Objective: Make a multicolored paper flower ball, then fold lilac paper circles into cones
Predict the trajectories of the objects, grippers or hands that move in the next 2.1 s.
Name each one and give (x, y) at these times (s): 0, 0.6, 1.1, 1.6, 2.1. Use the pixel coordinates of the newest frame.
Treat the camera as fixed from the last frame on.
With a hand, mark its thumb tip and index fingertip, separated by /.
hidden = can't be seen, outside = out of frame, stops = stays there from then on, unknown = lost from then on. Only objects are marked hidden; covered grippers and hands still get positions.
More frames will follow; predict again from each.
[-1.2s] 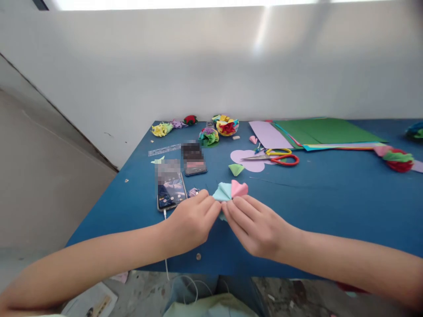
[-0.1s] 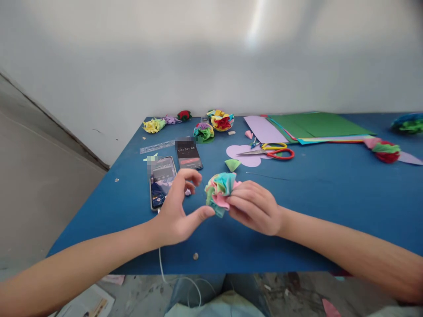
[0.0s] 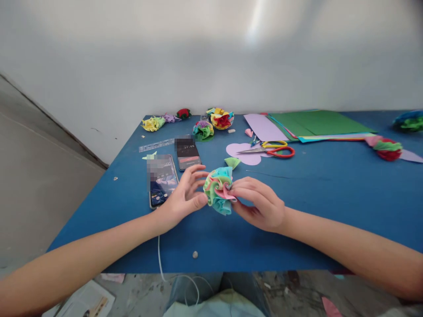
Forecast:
multicolored paper flower ball: (220, 190) (210, 186) (215, 191) (204, 186) (206, 189)
green folded paper cone: (232, 163) (232, 163) (232, 163) (227, 171) (232, 175)
left hand: (210, 197)/(208, 169) (218, 202)/(215, 170) (214, 208)/(216, 171) (209, 203)/(205, 165) (190, 192)/(212, 176)
right hand: (232, 202)/(229, 198) (238, 179)/(234, 177) (233, 169)/(230, 158) (237, 178)/(229, 169) (236, 183)/(227, 172)

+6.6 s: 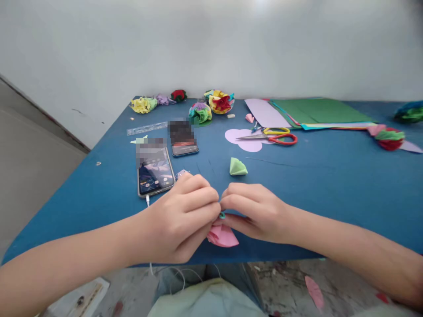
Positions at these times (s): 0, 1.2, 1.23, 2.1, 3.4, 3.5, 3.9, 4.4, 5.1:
multicolored paper flower ball: (220, 225) (220, 210) (221, 210) (229, 213) (224, 214) (224, 215) (225, 216) (221, 210) (210, 185)
green folded paper cone: (237, 167) (218, 162) (216, 166) (225, 184) (218, 184) (217, 185) (220, 186) (218, 183) (227, 179)
left hand: (210, 219)/(218, 220) (209, 202)/(216, 201) (209, 201)/(217, 201) (214, 205)/(222, 206) (214, 201)/(220, 200) (216, 204)/(221, 204) (214, 203)/(219, 203) (214, 204)/(213, 208) (216, 203)/(214, 203)
right hand: (224, 219)/(222, 215) (233, 169)/(227, 167) (232, 172)/(225, 169) (237, 186)/(230, 180) (229, 204)/(225, 205) (230, 206)/(226, 205) (231, 206)/(226, 208) (228, 207)/(225, 203) (226, 209)/(227, 199)

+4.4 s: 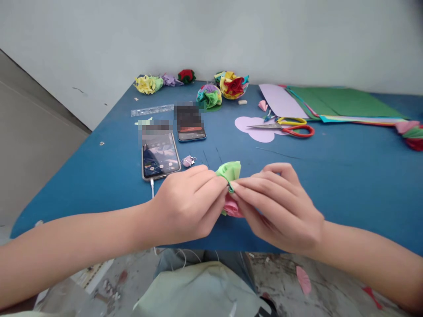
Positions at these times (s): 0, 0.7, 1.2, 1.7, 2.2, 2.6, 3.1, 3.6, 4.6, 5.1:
multicolored paper flower ball: (229, 200) (219, 173) (221, 162) (218, 163) (225, 164) (219, 164) (229, 168) (231, 175) (220, 179) (220, 169)
green folded paper cone: (229, 171) (239, 166) (242, 161) (239, 157) (246, 161) (238, 162) (236, 195) (239, 198) (240, 200) (241, 170)
left hand: (221, 193)/(220, 197) (225, 192)/(222, 192) (220, 182)/(222, 183) (218, 189)/(224, 181) (220, 184)/(226, 176) (216, 181)/(222, 175) (212, 192)/(224, 190) (213, 191)/(226, 183) (233, 198)/(237, 147) (226, 165)/(222, 145)
right hand: (237, 197)/(234, 193) (234, 199)/(237, 189) (228, 183)/(229, 179) (230, 185)/(231, 177) (231, 185)/(234, 178) (234, 189)/(233, 184) (242, 179)/(243, 150) (242, 181)/(237, 162) (241, 181)/(234, 158) (236, 186)/(237, 164)

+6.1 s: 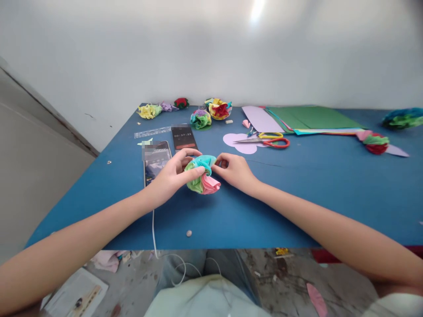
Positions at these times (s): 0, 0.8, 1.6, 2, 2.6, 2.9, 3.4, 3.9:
multicolored paper flower ball: (202, 174) (203, 175) (213, 184) (212, 192) (214, 197) (216, 206) (224, 214) (223, 209)
green folded paper cone: hidden (230, 167) (228, 159) (228, 159) (228, 159) (228, 159) (228, 159) (224, 159)
left hand: (207, 168)/(204, 156) (205, 165)/(202, 156) (216, 183)/(213, 166) (213, 189)/(215, 178) (205, 188)/(209, 189) (209, 194)/(201, 203) (207, 208)/(199, 219) (207, 202)/(201, 212)
right hand: (208, 165)/(217, 168) (234, 160)/(227, 161) (218, 189)/(222, 184) (218, 185)/(218, 186) (218, 190)/(217, 187) (218, 198)/(218, 199) (237, 161)/(240, 169) (229, 157)/(229, 158)

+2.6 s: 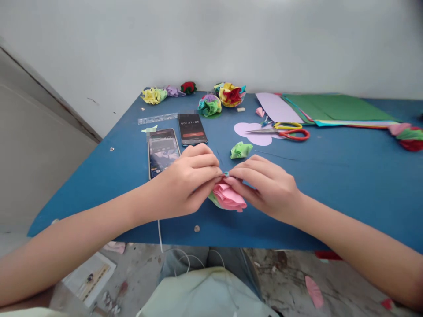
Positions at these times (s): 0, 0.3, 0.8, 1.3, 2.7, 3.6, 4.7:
multicolored paper flower ball: (226, 191) (229, 202) (239, 211) (238, 206) (218, 172) (219, 203) (219, 187)
green folded paper cone: (241, 151) (241, 151) (241, 151) (235, 149) (231, 197) (230, 212) (224, 230)
left hand: (217, 181)/(221, 183) (222, 188)/(211, 198) (219, 204)/(210, 215) (219, 197)/(211, 208) (213, 182)/(209, 189) (214, 192)/(202, 203) (213, 206)/(201, 215)
right hand: (231, 184)/(230, 180) (231, 193)/(231, 194) (254, 152)/(256, 161) (242, 148)/(241, 149) (230, 186)/(221, 184) (233, 196)/(224, 196) (230, 208)/(235, 216)

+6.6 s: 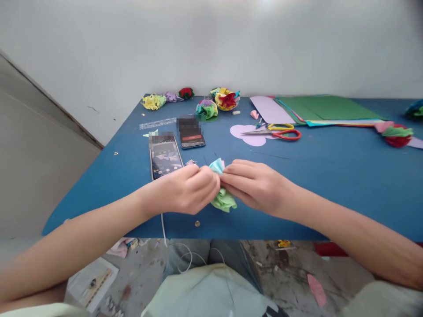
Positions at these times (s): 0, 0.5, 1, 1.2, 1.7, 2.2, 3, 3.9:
green folded paper cone: (224, 201) (225, 198) (225, 196) (222, 194) (227, 192) (221, 192) (219, 194) (227, 201)
left hand: (212, 185)/(213, 181) (213, 186)/(215, 181) (212, 187)/(216, 182) (215, 183)/(208, 186) (213, 183)/(219, 176) (213, 178)/(217, 180) (213, 181)/(208, 186) (217, 189)/(211, 193)

